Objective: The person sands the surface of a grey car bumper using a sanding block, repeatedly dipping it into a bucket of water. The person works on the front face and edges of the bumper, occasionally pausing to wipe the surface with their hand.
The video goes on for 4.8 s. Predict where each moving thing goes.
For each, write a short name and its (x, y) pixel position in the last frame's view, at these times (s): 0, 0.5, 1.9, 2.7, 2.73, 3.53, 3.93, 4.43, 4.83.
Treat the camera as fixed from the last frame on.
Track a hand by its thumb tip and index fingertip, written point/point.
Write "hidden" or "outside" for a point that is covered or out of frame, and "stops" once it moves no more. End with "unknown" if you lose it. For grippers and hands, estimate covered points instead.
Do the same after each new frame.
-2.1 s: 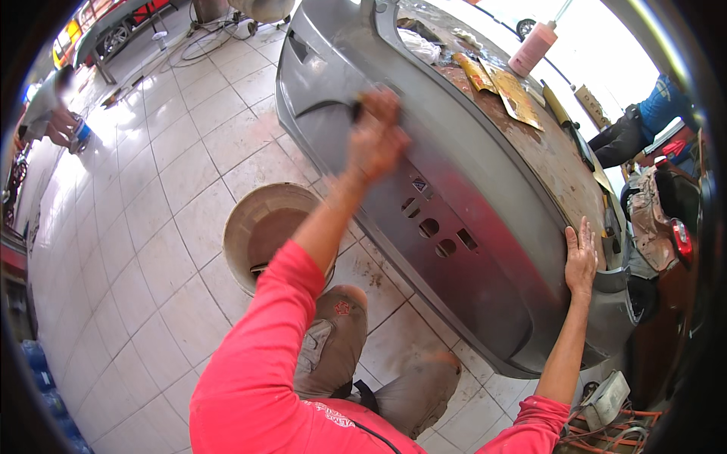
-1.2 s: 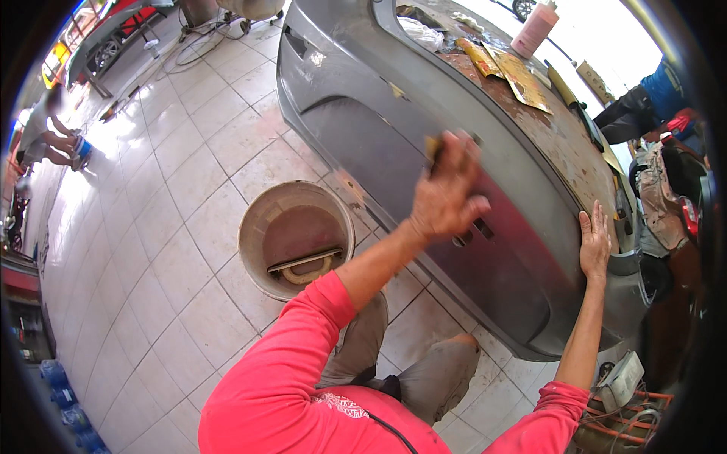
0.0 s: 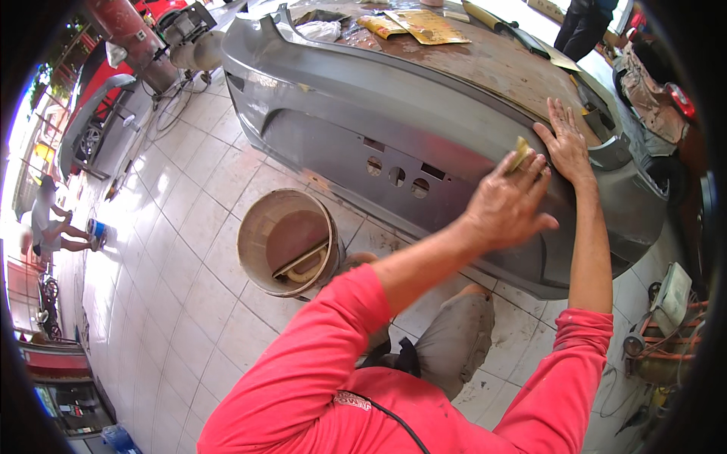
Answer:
black sanding block with yellow sandpaper: (523, 158) (484, 106) (507, 103) (514, 102) (534, 112) (549, 117) (573, 127) (318, 56) (324, 60)
left hand: (545, 217)/(533, 158) (524, 140)/(493, 102) (516, 147)/(532, 135) (501, 119)/(535, 132) (520, 129)/(550, 142) (534, 131)/(556, 137) (569, 153)/(581, 152) (348, 67)/(350, 64) (348, 59)/(347, 67)
right hand: (533, 126)/(551, 98) (550, 129)/(563, 102) (602, 173)/(617, 155) (599, 171)/(614, 154) (599, 173)/(613, 155) (602, 172)/(615, 152) (596, 164)/(611, 144) (584, 161)/(604, 150) (553, 151)/(572, 143)

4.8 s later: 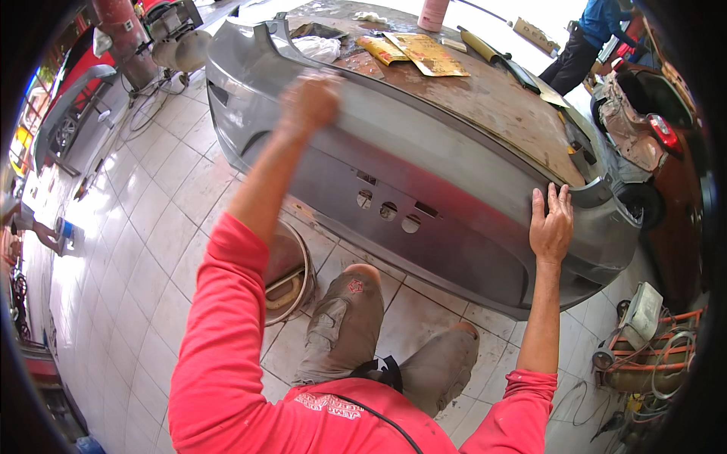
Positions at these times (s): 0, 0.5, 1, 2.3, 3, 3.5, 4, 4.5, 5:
black sanding block with yellow sandpaper: (318, 82) (408, 107) (264, 187) (299, 114) (284, 269) (294, 212) (319, 108) (295, 92) (247, 60)
left hand: (344, 84)/(340, 92) (418, 114)/(410, 114) (262, 174)/(271, 174) (294, 111)/(303, 102) (286, 271)/(284, 262) (291, 252)/(290, 250) (351, 125)/(348, 100) (326, 98)/(318, 80) (313, 50)/(276, 47)
right hand: (538, 194)/(556, 186) (540, 201)/(556, 188) (546, 196)/(558, 186) (430, 170)/(450, 130) (306, 123)/(315, 80) (377, 158)/(379, 93) (380, 151)/(383, 91) (365, 157)/(375, 93) (355, 158)/(364, 93)

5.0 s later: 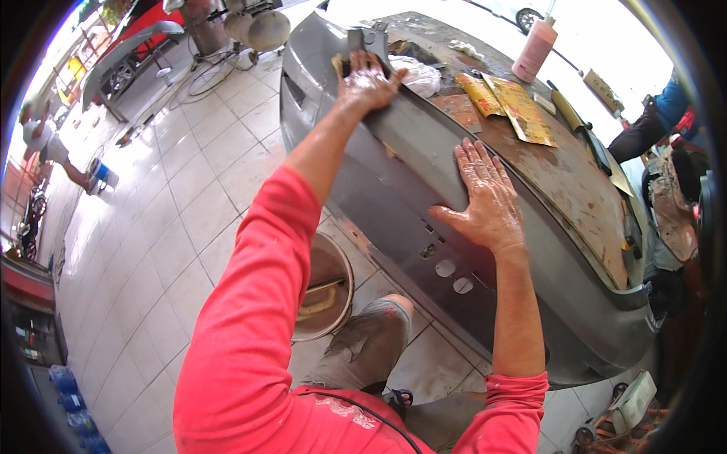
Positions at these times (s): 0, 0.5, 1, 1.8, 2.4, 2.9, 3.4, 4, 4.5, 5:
black sanding block with yellow sandpaper: (350, 66) (382, 81) (373, 47) (349, 60) (390, 140) (394, 160) (420, 143) (354, 76) (334, 79) (331, 76)
left hand: (423, 79)/(383, 60) (430, 90)/(390, 61) (431, 67)/(395, 38) (376, 82)/(380, 70) (397, 142)/(405, 132) (412, 166)/(413, 148) (440, 160)/(444, 148) (388, 99)/(392, 91) (371, 90)/(373, 84) (369, 91)/(369, 85)
right hand: (442, 212)/(469, 148) (445, 215)/(473, 152) (442, 211)/(470, 149) (440, 213)/(466, 149) (452, 218)/(477, 152) (449, 216)/(475, 152) (448, 212)/(477, 151) (439, 210)/(481, 136) stops

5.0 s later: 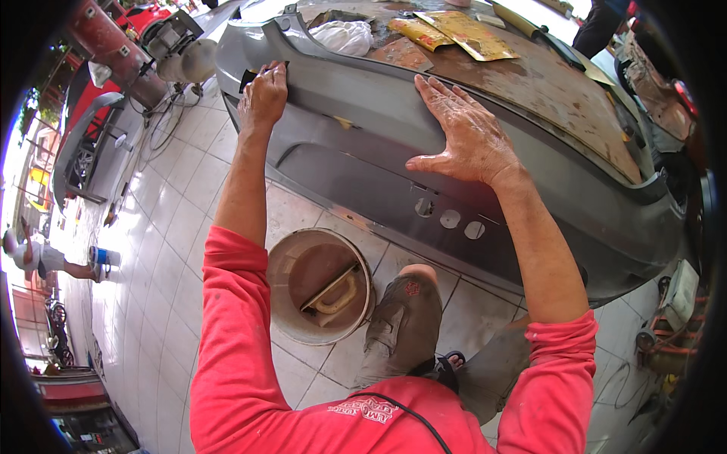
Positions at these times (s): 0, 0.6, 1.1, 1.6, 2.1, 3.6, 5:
black sanding block with yellow sandpaper: (254, 79) (329, 67) (301, 86) (376, 99) hidden (254, 119) (303, 157)
left hand: (297, 77)/(295, 71) (368, 68)/(356, 75) (346, 77)/(339, 73) (419, 111)/(414, 100) (322, 251)/(320, 250) (302, 102)/(276, 90) (365, 148)/(316, 131)
right hand: (411, 165)/(422, 77) (551, 241)/(589, 173) stops

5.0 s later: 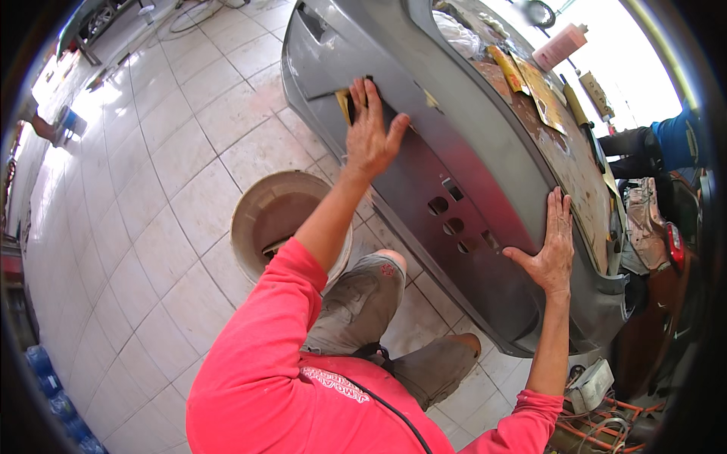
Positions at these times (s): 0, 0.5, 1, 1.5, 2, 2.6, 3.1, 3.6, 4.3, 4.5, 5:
black sanding block with yellow sandpaper: (352, 104) (354, 110) (423, 131) (432, 141) (470, 172) (398, 76) (392, 76) (420, 109) (393, 89) (347, 26) (346, 31)
left hand: (415, 129)/(377, 89) (413, 134)/(376, 92) (446, 149)/(435, 105) (449, 175)/(451, 125) (480, 217)/(490, 160) (441, 134)/(427, 78) (422, 123)/(414, 70) (440, 146)/(440, 95) (419, 134)/(425, 95) (373, 57)/(373, 33) (388, 58)/(376, 26)

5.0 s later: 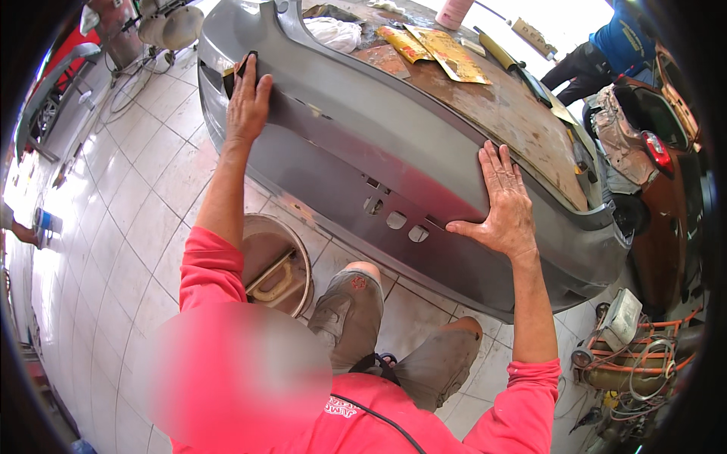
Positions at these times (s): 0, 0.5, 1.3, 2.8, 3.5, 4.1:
black sanding block with yellow sandpaper: (236, 77) (253, 58) (318, 70) (428, 150) hidden hidden
left hand: (281, 86)/(262, 61) (289, 69)/(283, 49) (359, 77)/(329, 65) (450, 169)/(450, 144) (369, 271)/(352, 243) (282, 295)/(263, 302)
right hand: (448, 231)/(485, 151) (446, 229)/(483, 154) (501, 255)/(553, 218) (529, 262)/(569, 220) (535, 270)/(572, 228) (530, 268)/(565, 222)

